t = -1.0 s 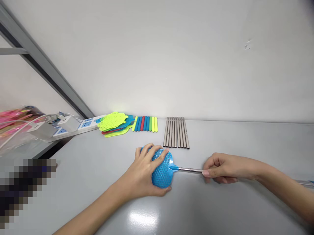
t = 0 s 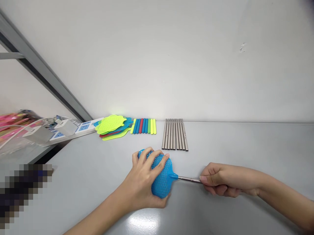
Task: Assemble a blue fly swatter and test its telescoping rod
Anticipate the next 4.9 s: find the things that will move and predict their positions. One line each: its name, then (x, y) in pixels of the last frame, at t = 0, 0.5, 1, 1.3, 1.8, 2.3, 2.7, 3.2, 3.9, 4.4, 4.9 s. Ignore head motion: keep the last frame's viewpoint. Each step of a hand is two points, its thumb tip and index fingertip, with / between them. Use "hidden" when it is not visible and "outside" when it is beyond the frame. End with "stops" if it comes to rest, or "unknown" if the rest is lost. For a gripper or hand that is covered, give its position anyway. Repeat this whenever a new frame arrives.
blue fly swatter with telescoping metal rod: (191, 180) (194, 185) (192, 185) (192, 184) (192, 181) (191, 180) (190, 172) (192, 178) (192, 186) (189, 179) (190, 178)
left hand: (164, 192)/(170, 157) (168, 195)/(172, 160) (167, 193)/(174, 159) (167, 193)/(173, 160) (166, 191)/(174, 159) (168, 192)/(175, 158) (169, 190)/(171, 155) (170, 191)/(174, 160) (168, 197)/(178, 164) (170, 192)/(177, 159) (170, 195)/(177, 160)
right hand: (201, 181)/(216, 194) (200, 184)/(216, 197) (198, 184)/(211, 199) (198, 183)/(210, 200) (197, 181)/(208, 200) (197, 180)/(208, 199) (197, 175)/(207, 182) (198, 179)/(209, 191) (195, 183)/(209, 202) (193, 182)/(199, 189) (194, 182)/(202, 190)

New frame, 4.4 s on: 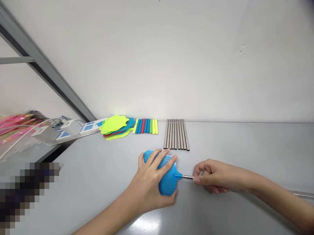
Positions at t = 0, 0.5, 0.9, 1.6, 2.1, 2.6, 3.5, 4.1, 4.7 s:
blue fly swatter with telescoping metal rod: (190, 177) (191, 176) (191, 176) (193, 176) (195, 183) (197, 187) (196, 186) (194, 168) (193, 175)
left hand: (172, 190)/(178, 157) (171, 192)/(178, 159) (162, 194)/(179, 162) (166, 192)/(180, 162) (165, 197)/(182, 167) (169, 201)/(184, 170) (171, 200)/(185, 169) (163, 183)/(173, 155) (161, 187)/(174, 162)
right hand: (194, 180)/(200, 187) (194, 179)/(203, 187) (195, 178)/(202, 189) (197, 179)/(202, 188) (197, 184)/(209, 198) (196, 184)/(212, 198) (195, 182)/(206, 201) (206, 169)/(212, 175) (201, 177)/(212, 187)

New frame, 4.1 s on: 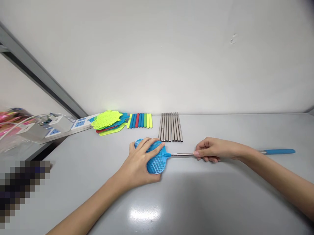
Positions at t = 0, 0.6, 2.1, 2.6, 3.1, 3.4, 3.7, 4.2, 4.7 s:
blue fly swatter with telescoping metal rod: (185, 155) (184, 162) (187, 169) (188, 171) (183, 165) (181, 165) (179, 165) stops
left hand: (157, 171)/(166, 145) (155, 175)/(167, 152) (158, 182)/(172, 157) (161, 185)/(174, 159) (158, 180)/(166, 149) (157, 184)/(162, 149) (161, 182)/(163, 152) (159, 168)/(156, 164) (160, 168)/(151, 165)
right hand: (196, 155)/(202, 161) (192, 162)/(202, 171) (192, 169)/(205, 176) (191, 171)/(204, 177) (184, 152)/(184, 165) (187, 143)/(182, 151) (186, 146)/(181, 155) (185, 147)/(180, 156) (185, 151)/(180, 157)

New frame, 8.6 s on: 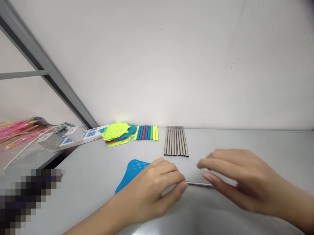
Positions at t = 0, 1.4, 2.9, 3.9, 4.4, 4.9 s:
blue fly swatter with telescoping metal rod: (196, 184) (186, 179) (184, 183) (180, 168) stops
left hand: (177, 193)/(179, 195) (173, 183)/(166, 189) (176, 184)/(170, 190) (165, 169)/(159, 177) (165, 168)/(158, 176) (164, 169)/(157, 175)
right hand: (211, 187)/(215, 186) (196, 178)/(201, 189) (190, 190)/(199, 200) (206, 170)/(215, 175) (206, 168)/(215, 174) (201, 169)/(211, 174)

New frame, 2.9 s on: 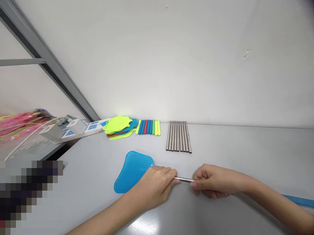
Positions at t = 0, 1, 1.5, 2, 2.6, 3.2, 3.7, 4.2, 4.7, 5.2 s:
blue fly swatter with telescoping metal rod: (186, 180) (183, 163) (183, 162) (181, 163) (183, 167) (183, 170) (185, 172) (184, 171) (186, 177) (188, 181)
left hand: (178, 180)/(171, 186) (167, 164)/(161, 171) (167, 163)/(160, 170) (166, 164)/(158, 170) (167, 169)/(161, 174) (170, 171)/(164, 176) (174, 172)/(168, 176) (174, 171)/(168, 176) (173, 177)/(170, 183) (170, 179)/(174, 183)
right hand: (194, 187)/(202, 197) (211, 167)/(220, 172) (210, 165)/(220, 171) (205, 165)/(216, 171) (204, 166)/(215, 178) (200, 171)/(212, 186) (200, 177)/(209, 187) (197, 171)/(208, 180) (198, 178)/(209, 191) (199, 182)/(209, 197)

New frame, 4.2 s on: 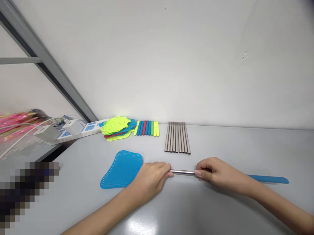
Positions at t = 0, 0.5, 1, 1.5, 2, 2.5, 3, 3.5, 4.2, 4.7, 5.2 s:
blue fly swatter with telescoping metal rod: (183, 172) (185, 179) (187, 183) (183, 177) (180, 170) (183, 177) (183, 179) (184, 190) (186, 195) (183, 183) (182, 174)
left hand: (172, 173)/(167, 178) (172, 179)/(169, 185) (169, 181)/(173, 185) (172, 176)/(179, 176) (181, 175)/(189, 200) (168, 158)/(184, 174) (175, 169)/(174, 199) (179, 181)/(166, 204) (184, 185)/(171, 214) (175, 169)/(168, 192) (164, 155)/(166, 181)
right hand: (196, 172)/(207, 182) (197, 180)/(208, 193) (198, 184)/(208, 200) (192, 178)/(200, 196) (194, 174)/(196, 190) (196, 185)/(198, 195) (197, 182)/(202, 194) (194, 188)/(201, 204) (191, 191)/(199, 211) (195, 182)/(201, 200) (199, 174)/(203, 188)

